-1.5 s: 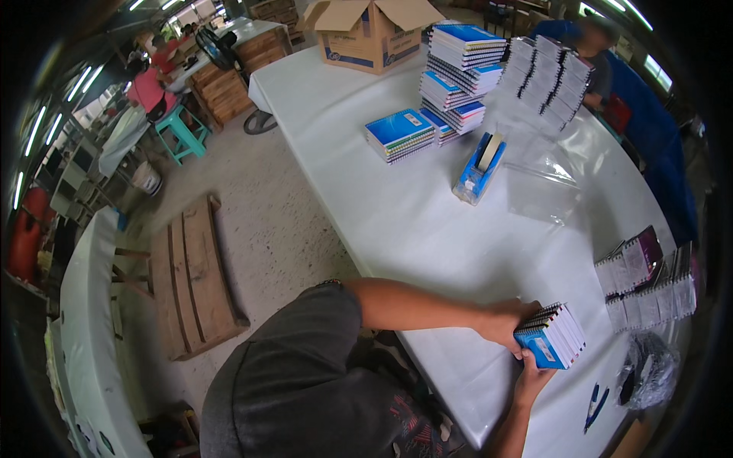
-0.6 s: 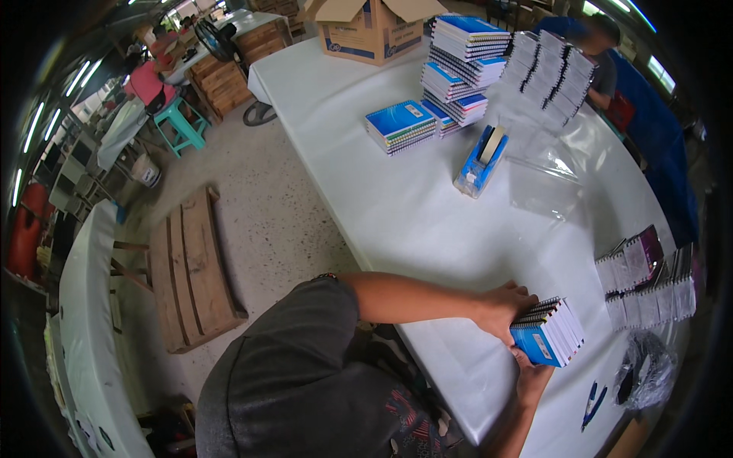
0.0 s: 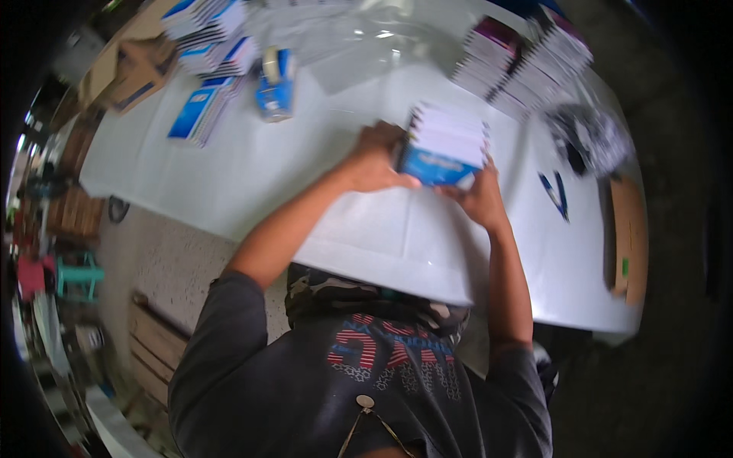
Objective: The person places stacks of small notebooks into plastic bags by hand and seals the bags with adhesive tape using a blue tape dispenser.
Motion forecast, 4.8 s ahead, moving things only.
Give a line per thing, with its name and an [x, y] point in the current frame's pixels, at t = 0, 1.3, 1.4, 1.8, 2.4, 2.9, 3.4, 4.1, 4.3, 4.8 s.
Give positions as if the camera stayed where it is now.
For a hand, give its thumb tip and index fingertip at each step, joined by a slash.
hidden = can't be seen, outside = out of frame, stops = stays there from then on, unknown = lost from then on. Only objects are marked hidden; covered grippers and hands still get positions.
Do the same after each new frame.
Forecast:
stack of small spiral notebooks: [443, 147] [394, 185] [394, 186] [397, 187] [394, 188] [390, 187] [390, 187] [404, 191] [404, 196] [400, 200]
clear plastic bag: hidden [394, 200] [394, 200] [394, 200] [394, 200] [392, 199] [393, 199] [418, 204] [420, 204] [414, 208]
left hand: [412, 184]/[411, 140] [382, 211]/[363, 206] [383, 212]/[363, 209] [388, 213]/[361, 199] [384, 168]/[376, 135] [310, 173]/[279, 157] [328, 175]/[319, 184] [410, 202]/[394, 203] [415, 207]/[407, 167] [363, 136]/[393, 141]
right hand: [438, 190]/[461, 145] [398, 213]/[404, 228] [397, 212]/[403, 230] [402, 215]/[428, 240] [418, 176]/[435, 160] [456, 218]/[494, 201] [466, 201]/[475, 191] [420, 194]/[428, 211] [414, 199]/[418, 214] [404, 204]/[402, 201]

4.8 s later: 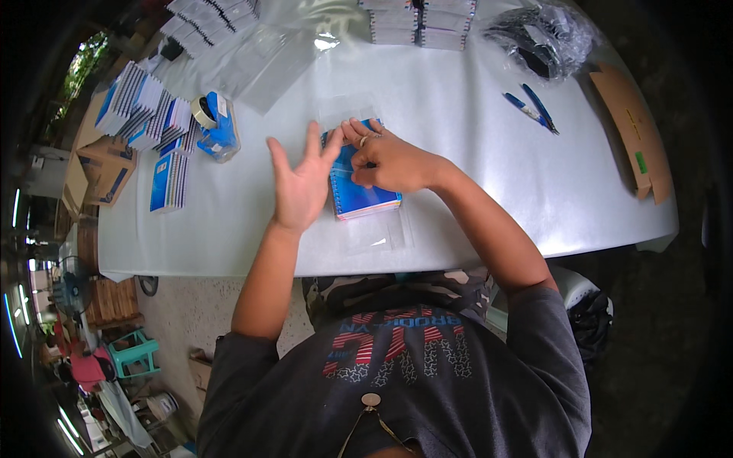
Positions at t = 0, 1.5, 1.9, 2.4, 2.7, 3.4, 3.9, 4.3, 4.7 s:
stack of small spiral notebooks: [361, 172] [361, 169] [360, 172] [358, 173] [356, 173] [355, 176] [358, 169] [357, 139] [352, 142]
blue tape dispenser: [216, 126] [232, 128] [262, 147] stops
clear plastic bag: [363, 177] [358, 179] [357, 180] [357, 178] [359, 178] [363, 177] [363, 176] [356, 143] [351, 141]
left hand: [276, 137]/[323, 121] [241, 148]/[214, 157] [235, 153]/[245, 164] [241, 210]/[247, 207] [214, 171]/[219, 169] [325, 188]/[277, 189] [314, 155]/[307, 150] [332, 143]/[310, 114] [341, 153]/[320, 131]
right hand: [357, 177]/[360, 173] [366, 182]/[344, 140] [359, 183]/[339, 139] [361, 185]/[340, 143] [355, 185]/[336, 142] [356, 186]/[333, 139] [362, 139]/[397, 103] [355, 152]/[375, 79] [361, 123]/[375, 86]

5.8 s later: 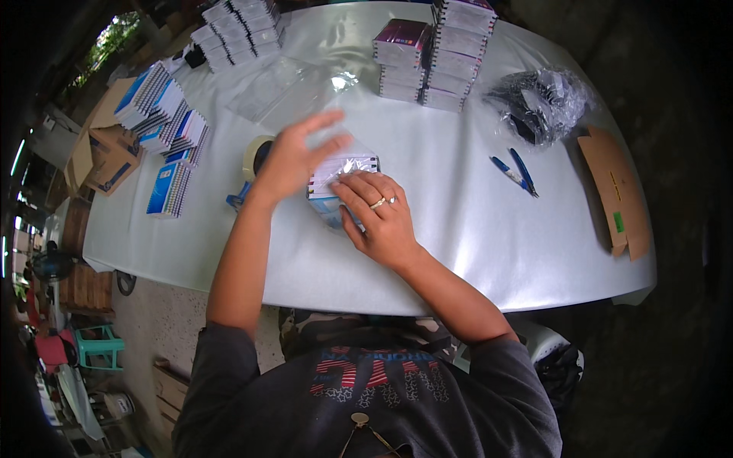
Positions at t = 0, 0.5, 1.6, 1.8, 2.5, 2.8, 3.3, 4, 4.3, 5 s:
stack of small spiral notebooks: [342, 188] [346, 191] [344, 191] [351, 189] [343, 188] [344, 187] [372, 166] [345, 192] [367, 202] [376, 202]
clear plastic bag: [344, 183] [346, 189] [343, 192] [351, 191] [343, 189] [344, 189] [358, 169] [345, 188] [367, 197] [377, 198]
left hand: [325, 117]/[332, 110] [344, 204]/[354, 189] [226, 223]/[232, 222] [213, 188]/[223, 189] [343, 201]/[343, 228] [329, 226]/[318, 237] [329, 204]/[307, 175] [344, 188]/[317, 153] [341, 159]/[354, 172] [301, 144]/[323, 114]
right hand: [350, 210]/[338, 186] [356, 197]/[370, 161] [354, 202]/[361, 170] [357, 202]/[366, 170] [358, 210]/[341, 187] [354, 206]/[373, 154] [374, 182]/[342, 186] [356, 224]/[368, 154] [375, 185]/[369, 163] [449, 166]/[428, 120]

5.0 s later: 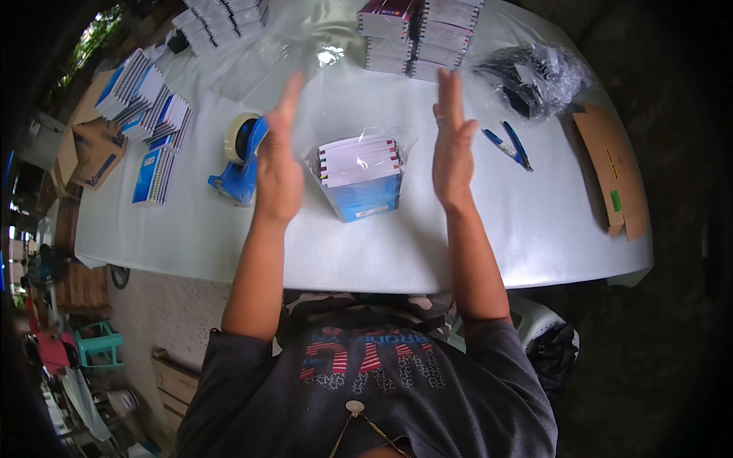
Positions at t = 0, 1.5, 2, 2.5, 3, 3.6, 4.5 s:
stack of small spiral notebooks: [361, 175] [356, 168] [357, 166] [356, 165] [352, 167] [353, 169] [345, 168]
clear plastic bag: [361, 171] [356, 163] [357, 163] [356, 161] [352, 162] [353, 167] [345, 168]
left hand: [276, 117]/[302, 86] [381, 213]/[327, 134] unknown
right hand: [437, 134]/[415, 89] [351, 184]/[394, 133] [358, 179]/[378, 144] [352, 185]/[347, 157] [352, 185]/[347, 165] [346, 181]/[367, 131] [343, 187]/[357, 141]

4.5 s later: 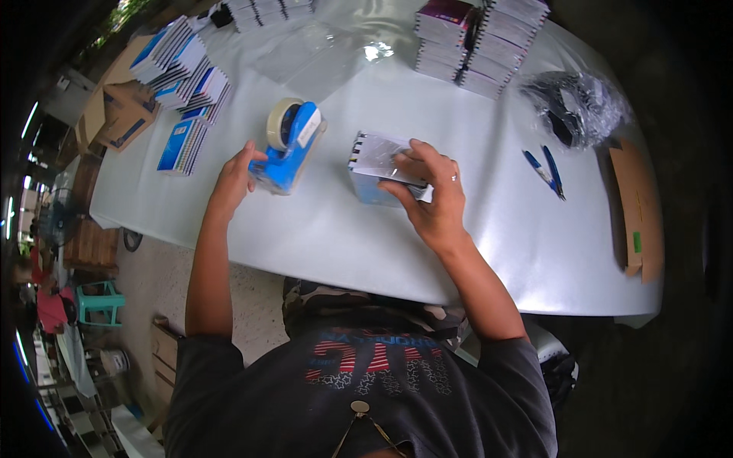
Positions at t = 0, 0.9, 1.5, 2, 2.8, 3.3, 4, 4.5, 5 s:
left hand: [249, 143]/[260, 157] [244, 147]/[248, 148] [375, 186]/[367, 217] [298, 178]/[287, 182] [243, 166]/[259, 174] [228, 173]/[229, 180] [390, 177]/[391, 206] [357, 202]/[343, 208] [350, 119]/[345, 103]
right hand: [383, 187]/[407, 143] [384, 188]/[404, 149] [381, 195]/[384, 162] [397, 201]/[386, 163] [407, 189]/[400, 163] [409, 189]/[401, 160] [402, 196]/[394, 151] [409, 208]/[397, 158] [366, 173]/[379, 113]

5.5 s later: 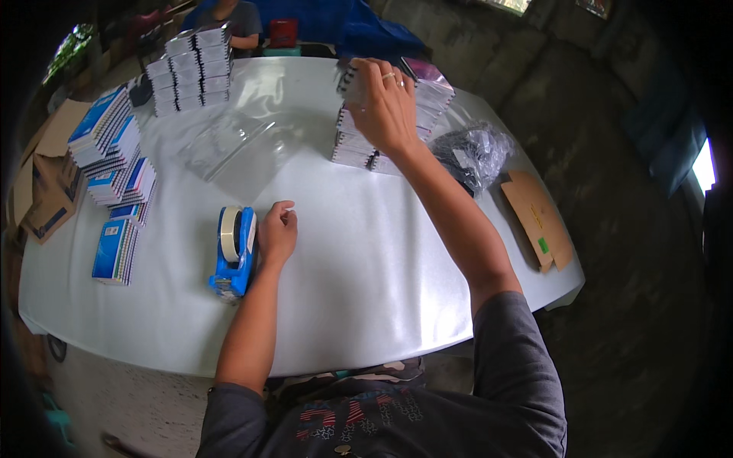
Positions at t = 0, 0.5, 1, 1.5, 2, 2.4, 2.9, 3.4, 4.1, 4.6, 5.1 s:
pile of clear plastic bags: [238, 152] [238, 152] [232, 151] [252, 189] [293, 222] [293, 220] [292, 219] [273, 218] [275, 207] [252, 153] [265, 148]
clear plastic bag: hidden hidden hidden hidden hidden hidden [326, 217] [311, 213] [304, 171] [337, 215] [310, 232]
left hand: [291, 212]/[290, 205] [296, 213]/[294, 206] [227, 195]/[247, 212] [261, 194]/[257, 193] [329, 245]/[318, 224] [336, 245]/[332, 234] [319, 222]/[317, 221] [287, 200]/[283, 207] [314, 224]/[318, 210] [352, 246]/[358, 236] [352, 248]/[342, 224]
right hand: [358, 99]/[357, 66] [354, 106]/[351, 84] [254, 173]/[251, 166] [311, 223]/[307, 218] [345, 241]/[343, 231] [346, 239]/[343, 232] [358, 209]/[362, 205] [352, 234]/[348, 220] [298, 291]/[293, 249] [274, 203]/[287, 169] [370, 211]/[344, 209]

